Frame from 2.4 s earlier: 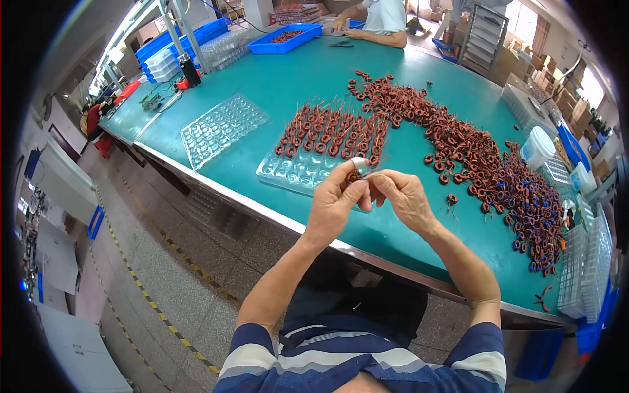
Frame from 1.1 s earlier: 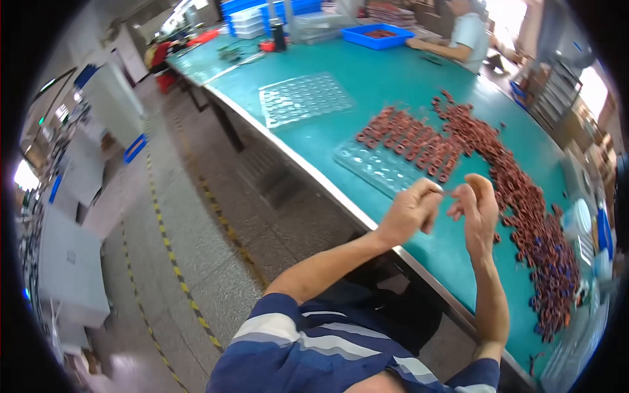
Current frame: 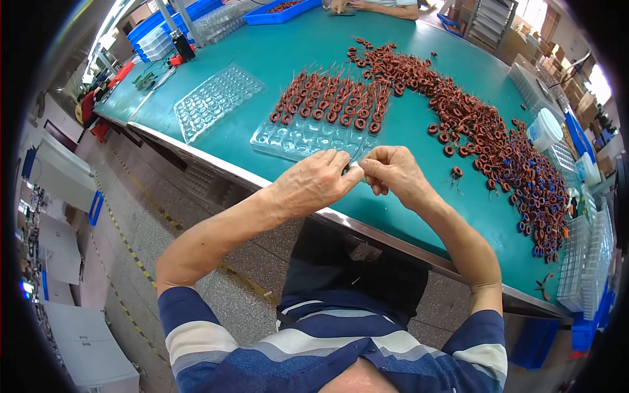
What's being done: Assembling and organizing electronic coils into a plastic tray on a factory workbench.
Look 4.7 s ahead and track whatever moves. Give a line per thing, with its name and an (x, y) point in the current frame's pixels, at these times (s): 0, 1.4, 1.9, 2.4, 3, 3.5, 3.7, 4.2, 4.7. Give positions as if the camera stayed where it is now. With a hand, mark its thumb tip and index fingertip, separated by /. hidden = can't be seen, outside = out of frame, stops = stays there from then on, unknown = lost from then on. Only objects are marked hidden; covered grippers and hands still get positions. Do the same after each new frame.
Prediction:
copper wire ring coil: hidden (356, 161) (342, 164) (295, 118) (300, 119) stops
copper wire ring coil: (457, 173) (457, 173) (457, 173) (457, 173) (452, 167) (389, 163) hidden hidden hidden
left hand: (345, 181)/(345, 174) (356, 163)/(355, 167) (348, 173)/(336, 157) (342, 184)/(339, 176) (345, 199)/(345, 188) (395, 161)/(399, 169) (416, 153)/(420, 161) (435, 160)/(440, 168) (428, 150)/(427, 157)
right hand: (360, 163)/(363, 173) (370, 143)/(363, 145) (355, 150)/(354, 150) (306, 113)/(305, 107) (453, 180)/(457, 166) (390, 182)/(399, 146) (424, 161)/(431, 145) (447, 156)/(449, 155) (444, 150)/(438, 154)

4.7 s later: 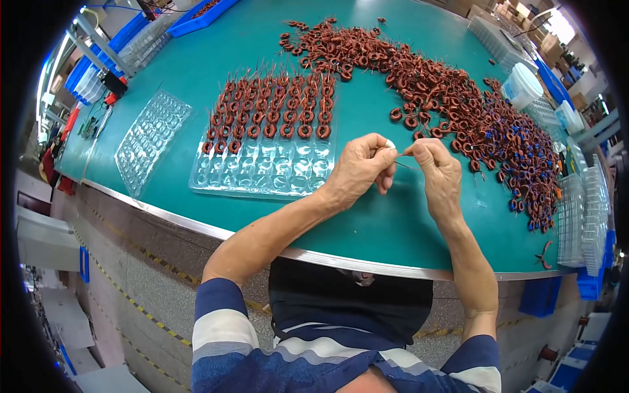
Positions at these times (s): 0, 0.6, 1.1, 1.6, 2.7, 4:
copper wire ring coil: hidden (379, 145) (373, 156) (386, 153) (390, 170) hidden
left hand: (395, 149)/(395, 156) (390, 155)/(393, 141) (366, 136)/(373, 155) (370, 144)/(377, 142) (392, 184)/(392, 167) (390, 189)/(388, 172)
right hand: (415, 146)/(408, 150) (412, 148)/(399, 156) (399, 141)/(394, 157) (404, 143)/(397, 149) (407, 157)/(405, 168) (402, 161)/(404, 174)

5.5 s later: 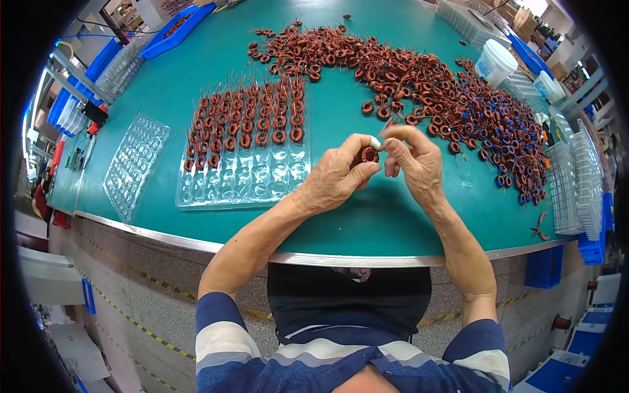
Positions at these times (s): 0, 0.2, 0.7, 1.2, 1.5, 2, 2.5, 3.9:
copper wire ring coil: (369, 155) (364, 150) (361, 148) (367, 156) (361, 149) (368, 148) (347, 96) (229, 158)
left hand: (377, 164)/(374, 149) (375, 158)/(373, 145) (371, 153)/(369, 142) (376, 162)/(373, 141) (369, 146)/(373, 149) (369, 149)/(367, 143) (384, 166)/(382, 143) (382, 183)/(382, 180)
right hand: (391, 140)/(384, 140) (379, 159)/(387, 159) (387, 143)/(386, 146) (389, 137)/(385, 136) (379, 149)/(377, 142) (380, 142)/(385, 137) (365, 91)/(360, 93) (373, 129)/(374, 111)

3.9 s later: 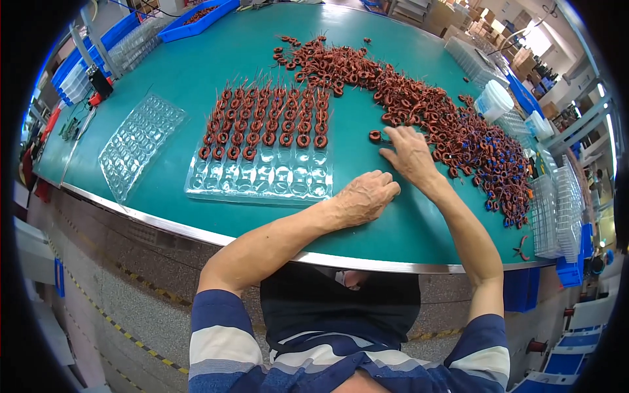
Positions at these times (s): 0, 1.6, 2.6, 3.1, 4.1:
copper wire ring coil: hidden hidden (372, 143) (380, 154) (377, 159)
left hand: (390, 197)/(389, 194) (384, 154)/(386, 168) (380, 147)/(384, 138) (389, 161)/(388, 151) (386, 160)/(384, 150)
right hand: (384, 148)/(388, 132) (391, 168)/(394, 163) (393, 154)/(386, 149) (407, 152)/(396, 164) (402, 150)/(393, 152)

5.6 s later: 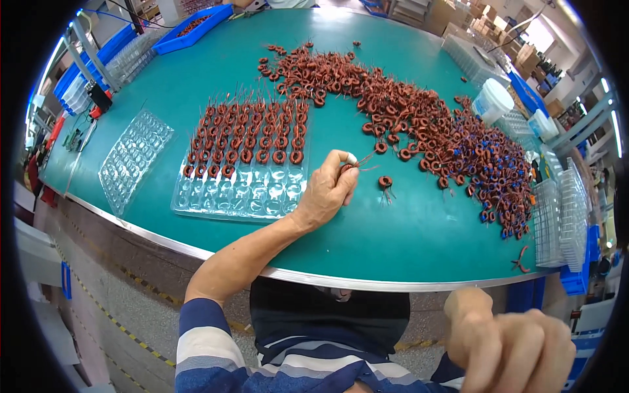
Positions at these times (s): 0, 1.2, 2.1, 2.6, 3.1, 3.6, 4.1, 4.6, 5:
copper wire ring coil: (347, 170) (356, 180) (358, 190) (356, 176) (353, 170) (366, 144) (245, 170) stops
left hand: (353, 170)/(352, 167) (364, 180)/(361, 171) (352, 199)/(358, 195) (368, 187)/(363, 176) (359, 168)/(361, 164) (379, 185)/(376, 170) (378, 207)/(388, 202) (376, 194)/(376, 182) (365, 166)/(373, 173)
right hand: outside (373, 169)/(370, 180) (371, 186)/(368, 194) (376, 176)/(374, 182) (378, 170)/(376, 173) (386, 141)/(381, 139) (257, 138)/(255, 124) (387, 190)/(387, 172) (372, 183)/(381, 153)

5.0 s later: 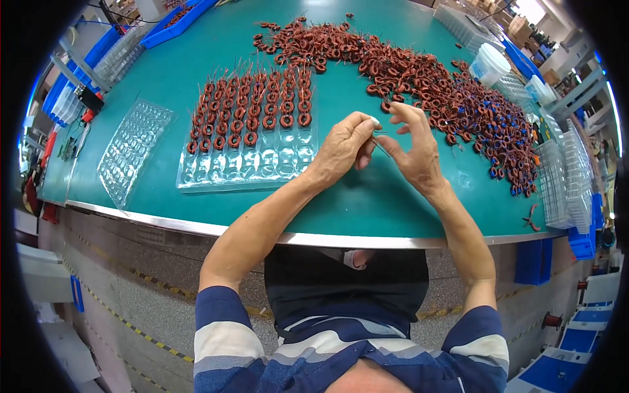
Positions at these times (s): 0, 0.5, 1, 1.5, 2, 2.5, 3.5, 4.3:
copper wire ring coil: (388, 139) (374, 138) (371, 138) (370, 133) (367, 127) (365, 121) (382, 122) hidden
left hand: (374, 123)/(381, 130) (387, 145)/(386, 129) (382, 139)/(379, 134) (377, 125)/(384, 139) (375, 121)/(380, 131) (373, 126)/(377, 113) (386, 132)/(385, 118) (372, 126)/(374, 138)
right hand: (381, 140)/(389, 109) (396, 127)/(383, 130) (387, 130)/(389, 127) (385, 134)/(389, 129) (387, 125)/(384, 127) (390, 124)/(370, 128) (408, 117)/(399, 111) (389, 122)/(386, 131)

